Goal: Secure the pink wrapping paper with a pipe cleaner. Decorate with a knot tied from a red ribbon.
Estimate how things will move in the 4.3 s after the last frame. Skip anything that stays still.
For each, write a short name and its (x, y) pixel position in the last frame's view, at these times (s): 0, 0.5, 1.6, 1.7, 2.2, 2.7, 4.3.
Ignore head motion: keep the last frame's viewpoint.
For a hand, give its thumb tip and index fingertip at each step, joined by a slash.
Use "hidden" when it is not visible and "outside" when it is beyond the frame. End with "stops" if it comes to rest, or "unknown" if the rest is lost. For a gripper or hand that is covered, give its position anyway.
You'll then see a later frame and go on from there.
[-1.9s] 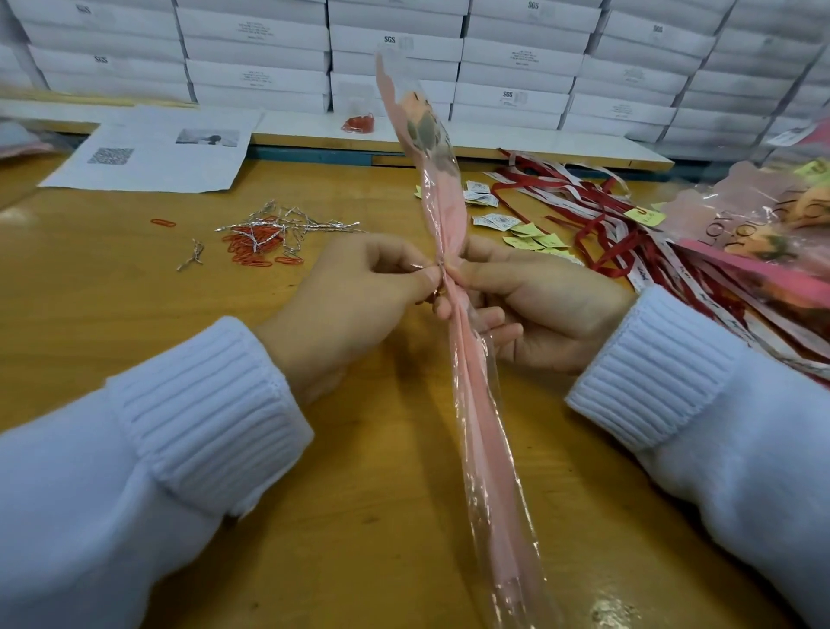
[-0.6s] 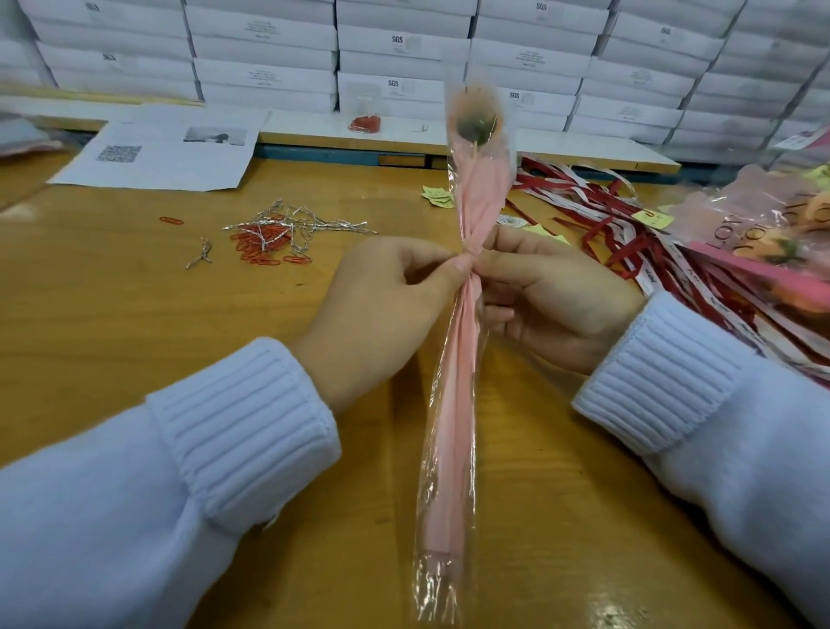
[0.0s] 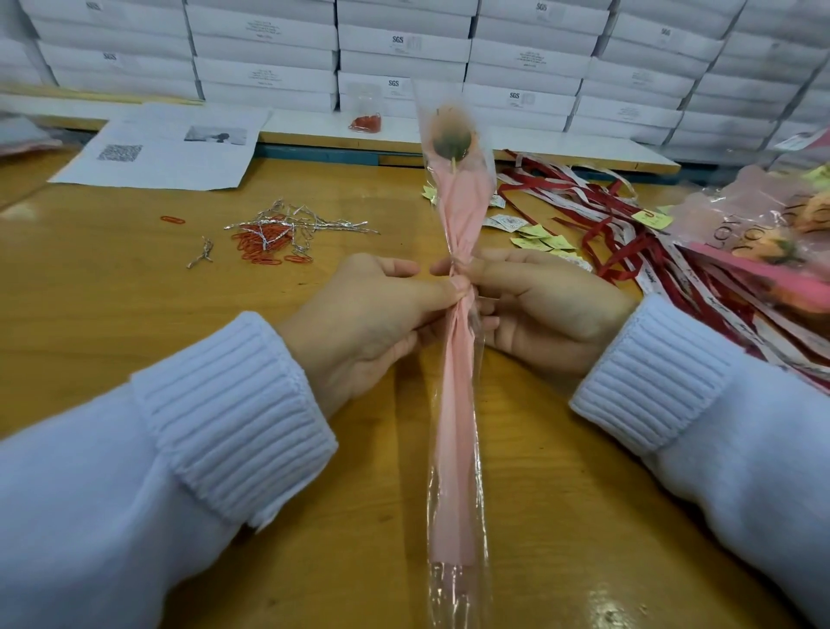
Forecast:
rose in pink paper and clear wrap: (459, 337) (469, 347) (455, 359) (457, 358) (460, 359) (467, 357) (413, 368)
red ribbon: hidden hidden (606, 327) (606, 327) (594, 313) (538, 345) (441, 295)
silver pipe cleaner: (462, 275) (467, 293) (444, 305) (445, 305) (448, 308) (449, 297) (419, 318)
left hand: (469, 287)/(443, 266) (476, 312)/(472, 288) (443, 311)/(452, 320) (443, 312)/(452, 321) (445, 311)/(456, 319) (450, 298)/(456, 308) (409, 242)/(427, 241)
right hand: (453, 268)/(428, 276) (458, 291)/(451, 305) (517, 280)/(517, 299) (558, 265)/(558, 269) (574, 274)/(596, 279) (502, 281)/(486, 270) (520, 252)/(471, 219)

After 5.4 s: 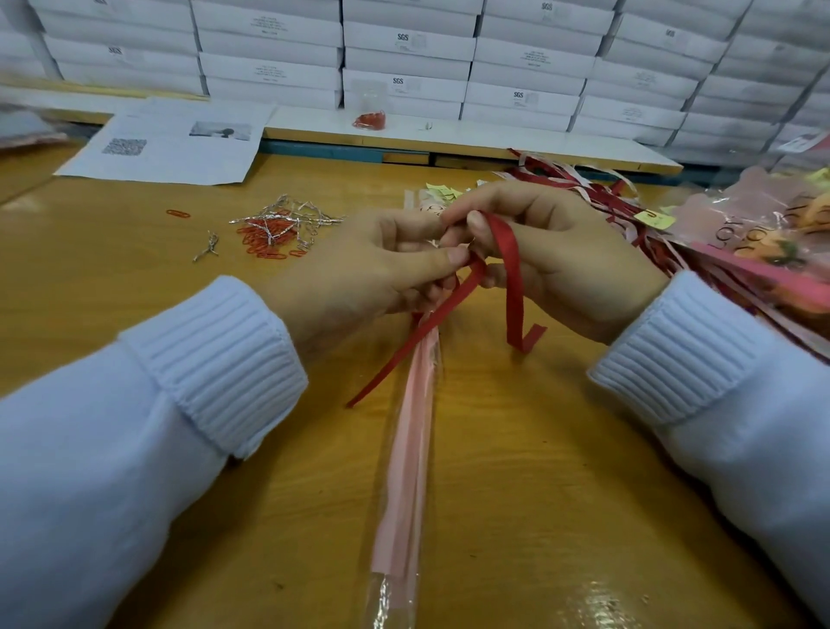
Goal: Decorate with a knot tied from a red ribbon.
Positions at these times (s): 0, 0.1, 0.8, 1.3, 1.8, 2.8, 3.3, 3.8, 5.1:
red ribbon: (464, 283) (462, 283) (436, 282) (435, 286) (433, 287) (432, 287) (426, 284) (450, 285) (437, 293)
left hand: (469, 260)/(485, 252) (462, 259)/(475, 256) (443, 240)/(452, 271) (435, 244)/(458, 249) (434, 249)/(446, 245) (436, 251)/(427, 249) (432, 244)/(435, 254) (461, 289)/(456, 303) (429, 300)/(437, 288)
right hand: (463, 224)/(438, 223) (460, 232)/(438, 214) (488, 209)/(491, 198) (469, 218)/(465, 194) (437, 287)/(436, 253) (435, 261)/(428, 227) (503, 188)/(515, 230) (518, 169)/(525, 204) (437, 302)/(445, 306)

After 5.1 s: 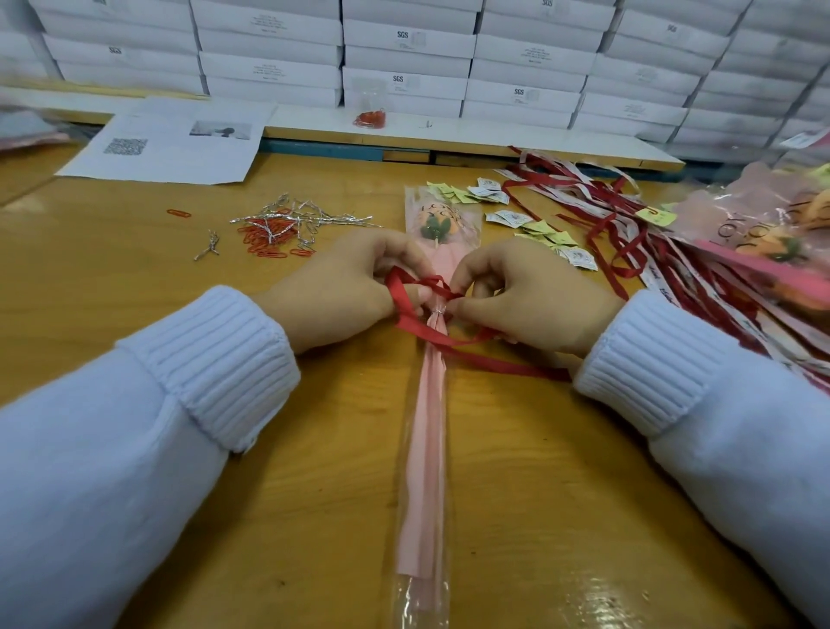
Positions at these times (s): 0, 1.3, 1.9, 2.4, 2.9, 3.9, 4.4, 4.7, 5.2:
rose in pink paper and clear wrap: (433, 361) (442, 357) (454, 361) (453, 364) (459, 366) stops
red ribbon: (437, 291) (443, 304) (448, 308) (443, 314) (446, 314) stops
left hand: (429, 298)/(437, 286) (377, 286)/(394, 280) (426, 237)/(422, 292) (422, 297)/(440, 307) (432, 303)/(439, 320) (428, 298)/(368, 328) unknown
right hand: (438, 300)/(445, 304) (526, 315)/(541, 332) (457, 297)/(448, 288) (458, 322)/(446, 313) (455, 315)/(454, 321) (465, 327)/(476, 335) stops

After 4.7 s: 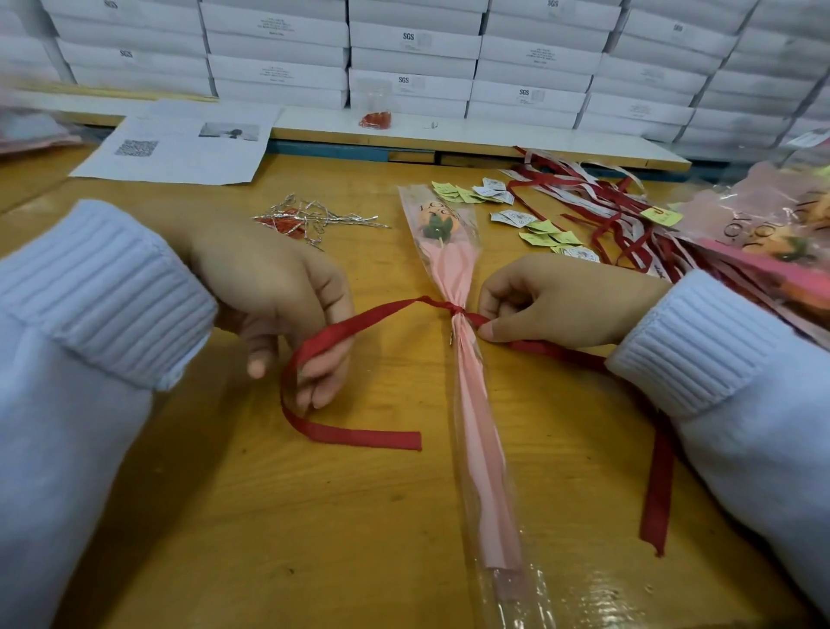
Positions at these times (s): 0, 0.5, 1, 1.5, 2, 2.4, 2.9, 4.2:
rose in pink paper and clear wrap: (468, 361) (468, 361) (468, 361) (456, 363) (445, 369) (466, 369) (463, 369) (454, 368)
right hand: (471, 327)/(481, 333) (468, 324)/(481, 334) (468, 325)/(479, 334) (466, 325)/(476, 333) (482, 311)/(476, 300) (486, 259)/(443, 242) (491, 211)/(458, 231) (487, 293)/(467, 286)

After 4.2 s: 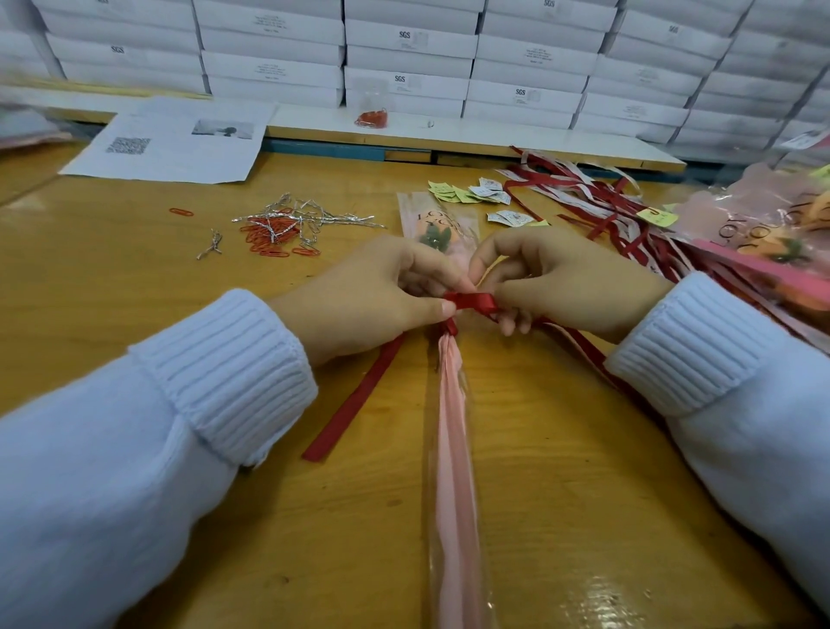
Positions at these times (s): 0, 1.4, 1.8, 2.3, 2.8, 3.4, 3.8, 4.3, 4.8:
rose in pink paper and clear wrap: (451, 370) (432, 369) (440, 369) (445, 369) (444, 371) (427, 357) (422, 351) (455, 348) (451, 350)
red ribbon: (462, 303) (435, 310) (449, 296) (453, 294) (446, 296) (430, 304) (423, 298) (437, 294) (442, 297)
left hand: (458, 312)/(489, 297) (448, 277)/(462, 286) (458, 285)/(463, 287) (431, 317)/(451, 292) (428, 304)/(443, 295) (402, 288)/(422, 291) (360, 269)/(382, 270) (408, 304)/(421, 279) (438, 293)/(434, 285)
right hand: (484, 294)/(464, 287) (431, 312)/(449, 290) (439, 310)/(451, 272) (442, 314)/(450, 279) (436, 314)/(445, 291) (469, 303)/(468, 319) (476, 304)/(475, 323) (459, 295)/(457, 303) (454, 295)/(449, 305)

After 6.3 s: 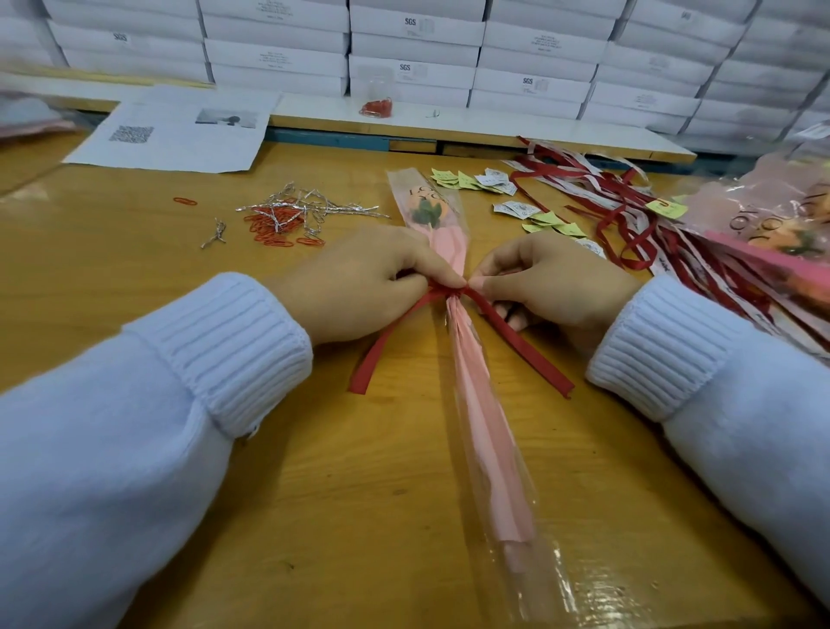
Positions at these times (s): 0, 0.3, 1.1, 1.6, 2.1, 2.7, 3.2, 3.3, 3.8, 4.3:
rose in pink paper and clear wrap: (466, 342) (461, 339) (454, 335) (456, 332) (444, 336) (447, 336) (460, 341) (461, 344) (454, 340) (460, 338)
left hand: (428, 272)/(478, 277) (442, 247)/(424, 242) (445, 287)/(434, 253) (414, 272)/(415, 264) (436, 268)/(437, 274) (446, 273)/(443, 275) (448, 271)/(453, 277) (441, 276)/(454, 279) (422, 273)/(416, 287) (448, 282)/(429, 282)
right hand: (468, 286)/(465, 295) (464, 283)/(462, 294) (459, 281)/(458, 250) (456, 268)/(457, 250) (445, 281)/(446, 264) (450, 276)/(447, 259) (454, 270)/(454, 253) (462, 273)/(463, 256) (463, 276)/(468, 255) (458, 260)/(460, 265)

